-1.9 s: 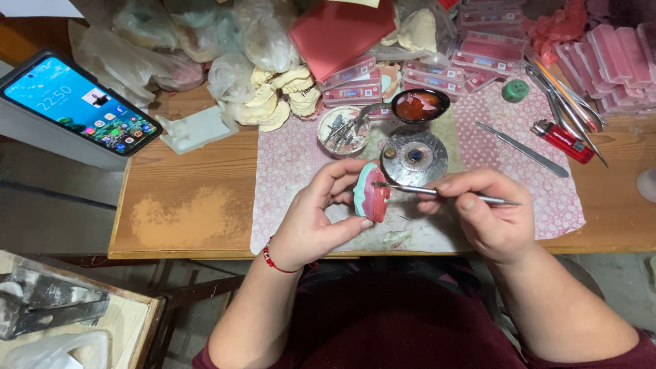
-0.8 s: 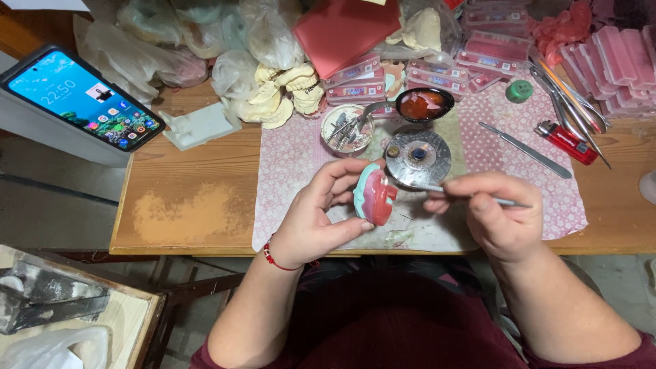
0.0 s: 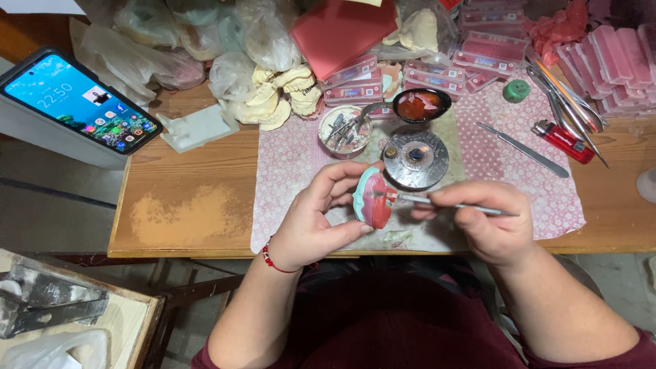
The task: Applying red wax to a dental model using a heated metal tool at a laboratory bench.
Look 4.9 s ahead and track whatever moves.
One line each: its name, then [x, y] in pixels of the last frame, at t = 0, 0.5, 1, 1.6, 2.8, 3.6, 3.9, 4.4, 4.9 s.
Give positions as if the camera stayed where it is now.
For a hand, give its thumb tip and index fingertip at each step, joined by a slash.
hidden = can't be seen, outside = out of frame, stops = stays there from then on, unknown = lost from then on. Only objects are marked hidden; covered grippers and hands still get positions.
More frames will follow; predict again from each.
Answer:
teal dental model with red wax: [373, 198] [365, 181] [367, 180] [369, 182] [369, 193] [371, 183] [372, 183] [373, 182] [368, 180]
metal wax spatula: [451, 204] [484, 136] [454, 191] [451, 200] [448, 207] [483, 161] [448, 190] [459, 206] [482, 161]
left hand: [372, 230]/[365, 173] [367, 213]/[352, 154] [367, 210]/[356, 155] [368, 215]/[358, 156] [366, 226]/[358, 163] [366, 211]/[363, 154] [367, 211]/[362, 156] [367, 209]/[362, 155] [365, 207]/[359, 151]
right hand: [459, 217]/[436, 198] [483, 131]/[469, 126] [457, 199]/[441, 186] [461, 211]/[444, 198] [454, 224]/[433, 204] [488, 163]/[473, 151] [456, 202]/[443, 190] [464, 216]/[445, 204] [481, 156]/[465, 150]

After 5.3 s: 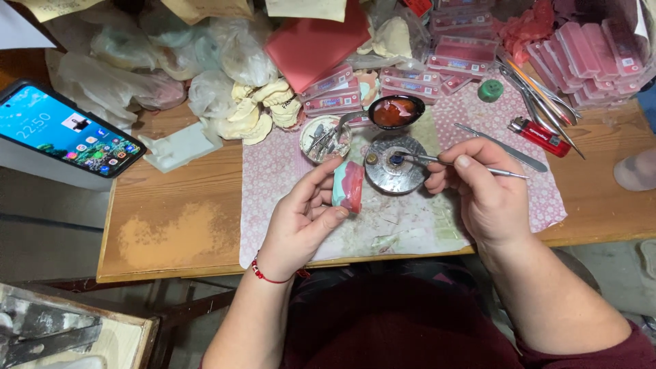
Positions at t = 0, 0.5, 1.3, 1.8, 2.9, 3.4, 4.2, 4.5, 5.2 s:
teal dental model with red wax: [348, 187] [351, 188] [353, 190] [354, 190] [357, 194] [353, 201] [347, 194] stops
metal wax spatula: [461, 165] [463, 166] [462, 166] [437, 207] [427, 218] [430, 199] [456, 136] [444, 183] [429, 199]
left hand: [348, 208]/[337, 159] [349, 211]/[340, 162] [348, 212]/[342, 164] [350, 214]/[343, 165] [353, 220]/[346, 170] [347, 228]/[338, 177] [346, 220]/[337, 165] stops
right hand: [458, 160]/[445, 157] [458, 161]/[445, 157] [456, 160]/[445, 158] [436, 215]/[409, 205] [430, 230]/[402, 219] [438, 214]/[411, 193] [454, 133]/[442, 125] [451, 188]/[435, 174] [433, 214]/[414, 202]

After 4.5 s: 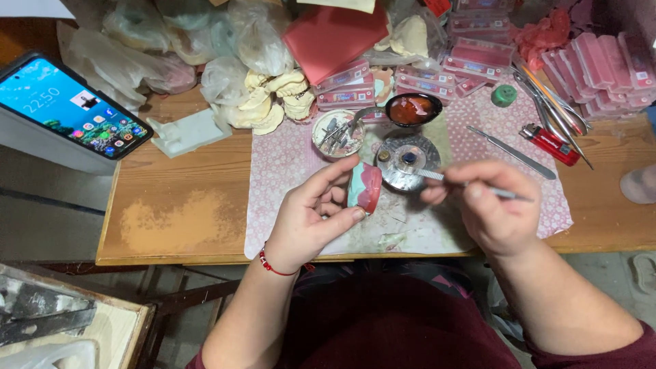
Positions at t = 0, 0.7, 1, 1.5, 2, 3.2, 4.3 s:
metal wax spatula: [461, 183] [447, 199] [446, 212] [442, 217] [441, 220] [440, 202] [445, 209]
right hand: [469, 190]/[452, 175] [451, 214]/[430, 201] [455, 225]/[434, 211] [448, 232]/[425, 216] [444, 236]/[423, 216] [440, 214]/[423, 202] [460, 225]/[437, 207]

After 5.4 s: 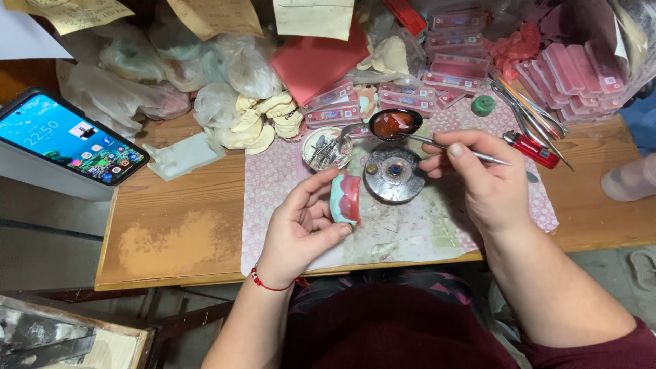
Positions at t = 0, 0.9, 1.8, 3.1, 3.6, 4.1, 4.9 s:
metal wax spatula: [452, 149] [425, 208] [431, 210] [455, 171] [460, 171] stops
left hand: [350, 229]/[334, 173] [351, 231]/[339, 183] [349, 232]/[338, 185] [351, 232]/[339, 181] stops
right hand: [449, 147]/[438, 139] [424, 218]/[408, 207] [433, 221]/[415, 210] [458, 168]/[440, 165] [459, 167]/[444, 165] stops

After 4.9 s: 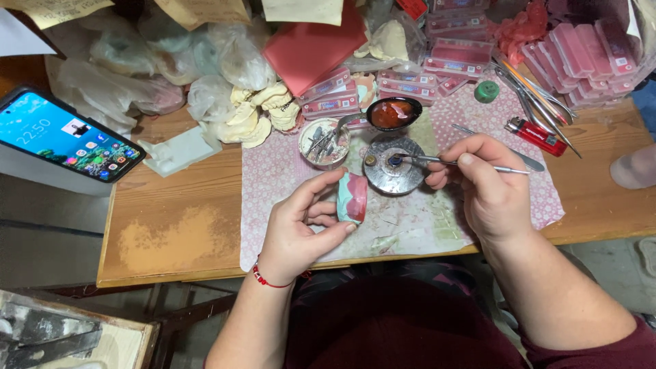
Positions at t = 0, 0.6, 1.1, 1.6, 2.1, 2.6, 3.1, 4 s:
teal dental model with red wax: [353, 198] [353, 203] [354, 204] [354, 207] [357, 211] [358, 211] [357, 213] [350, 209]
metal wax spatula: [461, 164] [424, 222] [430, 223] [431, 222] [429, 214] [425, 234] [430, 216] [453, 215]
left hand: [351, 228]/[340, 176] [351, 231]/[341, 180] [350, 233]/[343, 180] [350, 235]/[343, 182] [353, 240]/[346, 187] [353, 239]/[346, 192] [351, 245]/[345, 195] [352, 240]/[339, 190]
right hand: [460, 161]/[446, 159] [433, 234]/[404, 222] [436, 234]/[406, 224] [437, 236]/[407, 222] [443, 228]/[413, 209] [435, 249]/[404, 234] [443, 230]/[412, 210] [450, 227]/[422, 203]

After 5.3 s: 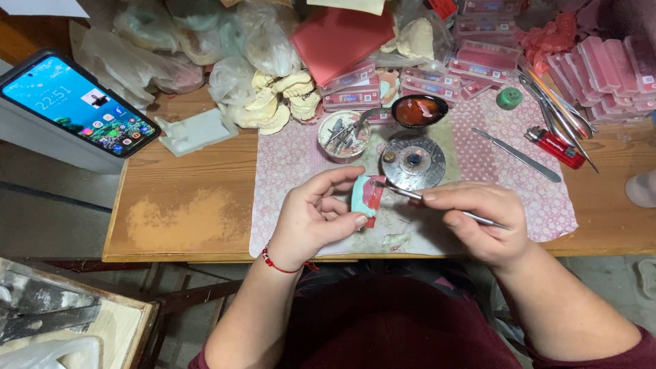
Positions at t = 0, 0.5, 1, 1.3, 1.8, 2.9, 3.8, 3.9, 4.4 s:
teal dental model with red wax: [368, 199] [369, 201] [368, 201] [366, 200] [365, 200] [347, 186] [356, 193] stops
metal wax spatula: [443, 205] [442, 217] [442, 224] [450, 218] [449, 213] [481, 169] [431, 218] [427, 222] [427, 222]
left hand: [362, 221]/[357, 176] [364, 221]/[359, 178] [363, 221]/[358, 178] [360, 221]/[355, 179] [360, 219]/[356, 175] [357, 224]/[347, 155] [352, 204]/[357, 161] stops
right hand: [446, 217]/[429, 203] [441, 230]/[421, 216] [445, 237]/[421, 222] [451, 231]/[430, 216] [455, 228]/[432, 211] [477, 165]/[460, 161] [432, 230]/[411, 215] [425, 233]/[401, 218] [420, 230]/[396, 215]

